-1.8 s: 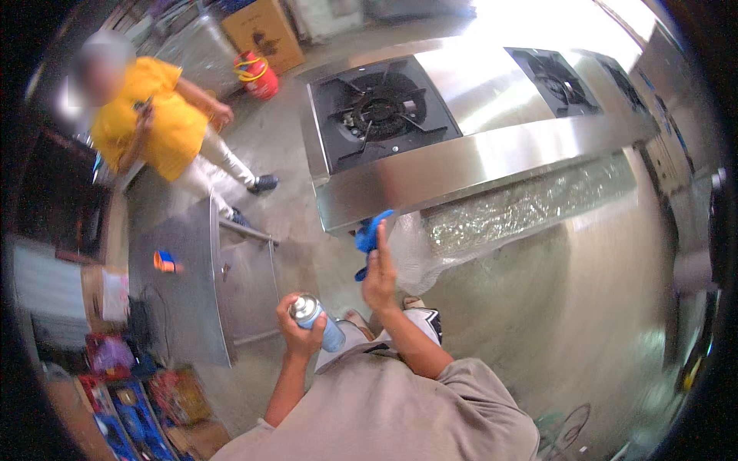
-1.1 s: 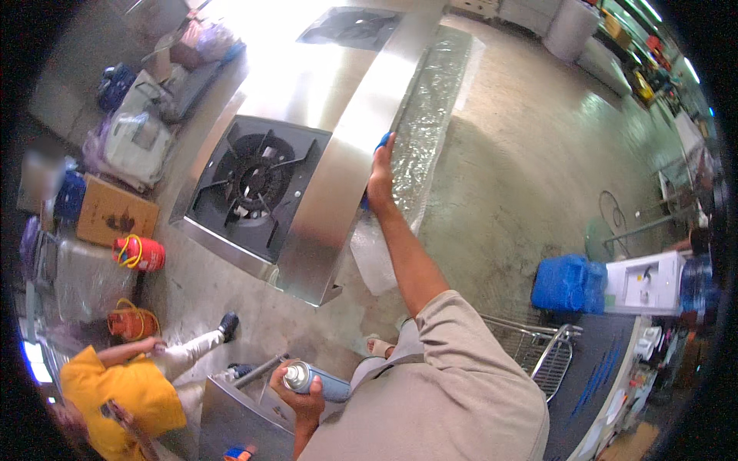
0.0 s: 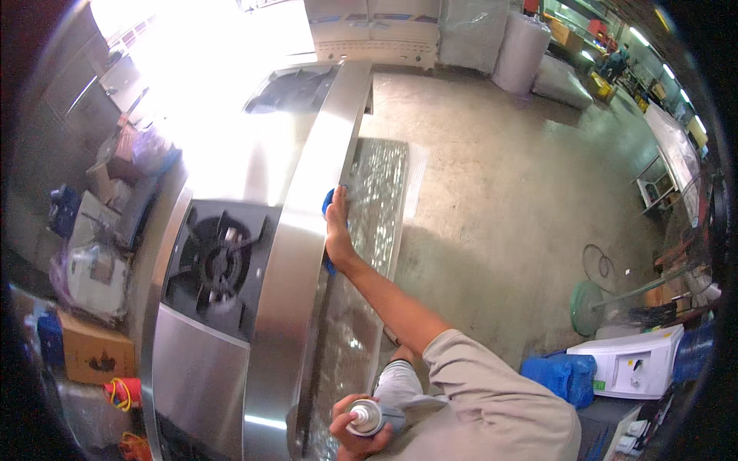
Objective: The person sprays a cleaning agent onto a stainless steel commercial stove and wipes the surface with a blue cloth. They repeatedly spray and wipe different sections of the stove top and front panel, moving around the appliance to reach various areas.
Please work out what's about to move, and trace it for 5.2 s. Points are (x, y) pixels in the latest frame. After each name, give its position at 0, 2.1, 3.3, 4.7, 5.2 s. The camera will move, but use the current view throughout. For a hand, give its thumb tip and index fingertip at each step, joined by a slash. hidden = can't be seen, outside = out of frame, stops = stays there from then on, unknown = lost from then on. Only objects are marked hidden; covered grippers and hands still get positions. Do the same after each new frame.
light blue spray can: (374, 418) (412, 130) (425, 443) outside outside
blue cloth: (329, 213) (378, 74) (346, 196) outside outside
left hand: (386, 421)/(353, 413) (433, 141)/(400, 120) (455, 449)/outside outside outside
right hand: (331, 204)/(341, 187) (377, 74)/(377, 72) (332, 212)/(349, 189) outside outside

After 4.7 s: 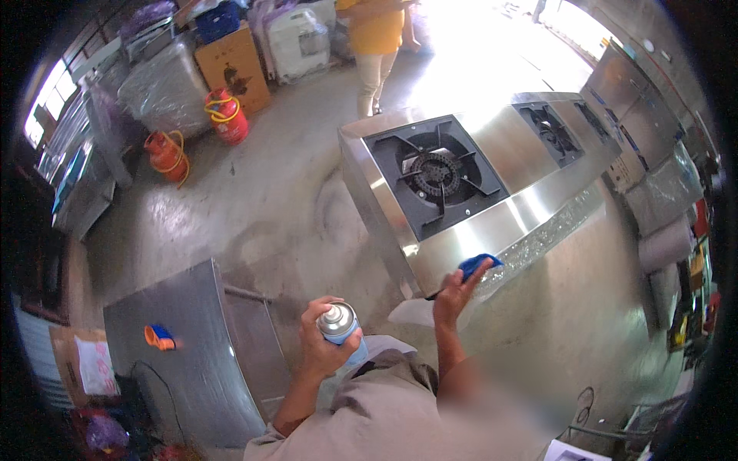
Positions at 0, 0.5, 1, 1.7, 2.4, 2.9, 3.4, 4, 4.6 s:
light blue spray can: (344, 333) (330, 244) (324, 162) (336, 182) (349, 215) (370, 258) (335, 259) (335, 264) (310, 229)
blue cloth: (476, 266) (502, 275) (459, 281) (449, 295) (461, 322) (468, 341) (475, 262) (426, 241) (378, 148)
left hand: (355, 330)/(327, 305) (340, 248)/(331, 212) (340, 152)/(334, 130) (353, 168)/(347, 147) (368, 201)/(363, 175) (389, 252)/(389, 221) (347, 278)/(338, 232) (345, 282)/(335, 233) (323, 248)/(307, 203)
right hand: (460, 271)/(486, 258) (503, 268)/(510, 264) (470, 273)/(482, 269) (469, 293)/(480, 289) (482, 317)/(492, 314) (487, 335)/(495, 329) (487, 260)/(494, 248) (406, 281)/(407, 250) (350, 183)/(355, 154)

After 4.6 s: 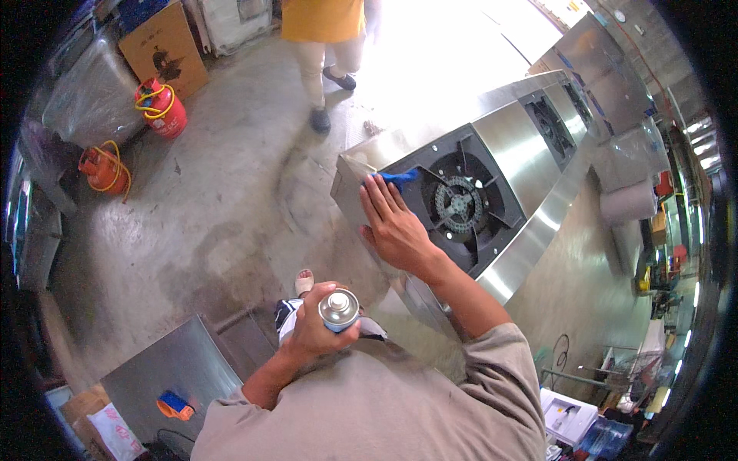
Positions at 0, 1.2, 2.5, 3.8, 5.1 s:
light blue spray can: (339, 310) (321, 286) (351, 324) (358, 327) (304, 108)
blue cloth: (395, 180) (413, 230) (408, 233) (440, 292) (365, 161)
left hand: (355, 322)/(331, 284) (339, 300)/(314, 256) (357, 329)/(340, 290) (359, 328)/(356, 286) (299, 130)/(322, 95)
right hand: (363, 228)/(366, 189) (388, 292)/(400, 246) (376, 296)/(395, 247) (414, 317)/(437, 293) (365, 164)/(388, 164)

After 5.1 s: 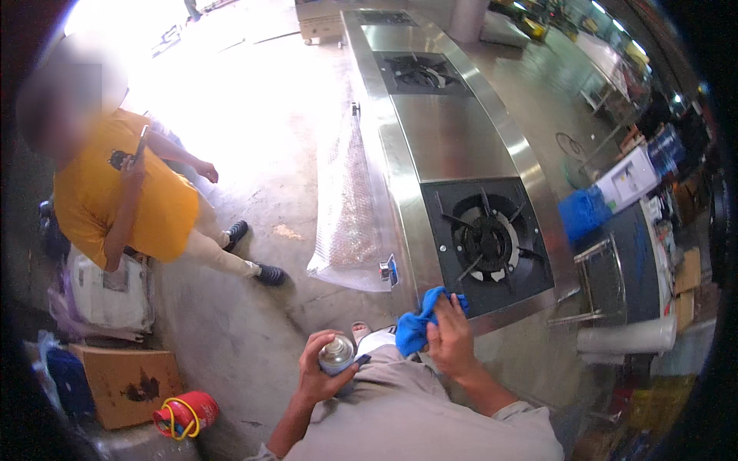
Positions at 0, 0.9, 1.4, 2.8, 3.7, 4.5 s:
light blue spray can: (337, 355) (393, 354) (398, 362) (364, 204) (347, 116) (341, 60)
blue cloth: (423, 320) (475, 420) (501, 404) (348, 398) (313, 283) (286, 211)
left hand: (356, 365)/(331, 334) (411, 358)/(418, 324) (419, 358)/(416, 324) (392, 201)/(407, 175) (369, 114)/(385, 99) (357, 58)/(370, 51)
right hand: (429, 323)/(435, 298) (494, 434)/(493, 426) (522, 413)/(515, 401) (361, 397)/(358, 400) (327, 287)/(323, 290) (294, 213)/(294, 218)

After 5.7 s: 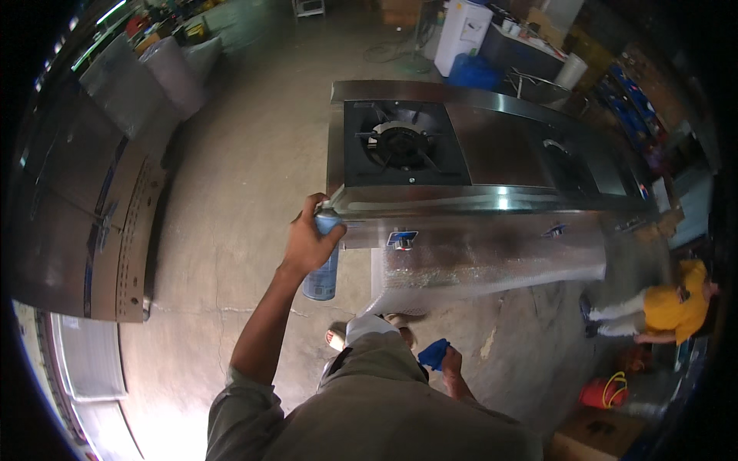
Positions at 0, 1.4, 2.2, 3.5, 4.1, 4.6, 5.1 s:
light blue spray can: (323, 254) (234, 194) (233, 193) (244, 204) (261, 236) (266, 281) (290, 344)
blue cloth: (434, 354) (439, 215) (349, 233) (469, 227) (465, 213) (502, 214) (380, 207)
left hand: (342, 226)/(327, 199) (244, 193)/(253, 169) (241, 195)/(254, 173) (252, 203)/(262, 179) (264, 218)/(246, 197) (261, 266)/(240, 242) (280, 333)/(249, 311)
right hand: (449, 345)/(440, 348) (425, 220)/(447, 210) (347, 235)/(376, 216) (483, 208)/(509, 218) (475, 201)/(496, 194) (502, 197)/(525, 195) (364, 206)/(380, 187)

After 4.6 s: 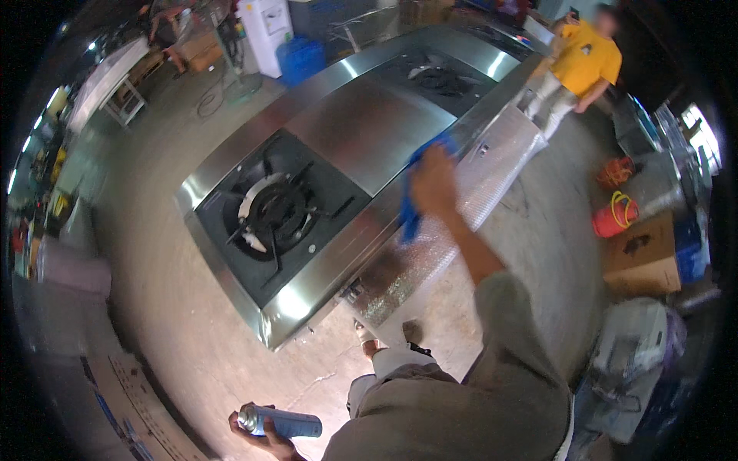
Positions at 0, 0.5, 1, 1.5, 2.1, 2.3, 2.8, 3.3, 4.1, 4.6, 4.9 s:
light blue spray can: (280, 422) (344, 447) (423, 417) (478, 315) (480, 245) (480, 231) (500, 192) (529, 128) (535, 105) (539, 98) (535, 104)
blue cloth: (420, 188) (304, 290) (367, 229) (481, 119) (497, 98) (459, 150) (512, 82) (525, 72) (518, 86) (521, 84) (535, 72)
left hand: (266, 418)/(232, 409) (330, 451)/(293, 451) (418, 416)/(378, 419) (476, 310)/(433, 315) (483, 243)/(449, 227) (484, 232)/(456, 211) (502, 194)/(479, 171) (535, 132)/(508, 115) (542, 112)/(520, 94) (547, 108)/(527, 87) (542, 112)/(522, 92)
right hand: (408, 172)/(428, 151) (290, 303)/(288, 272) (359, 231)/(358, 208) (474, 111)/(481, 98) (491, 96)/(500, 87) (454, 139)/(459, 120) (509, 79)/(518, 73) (526, 66)/(532, 63) (521, 80)/(519, 69) (527, 84)/(519, 76) (530, 62)/(530, 59)

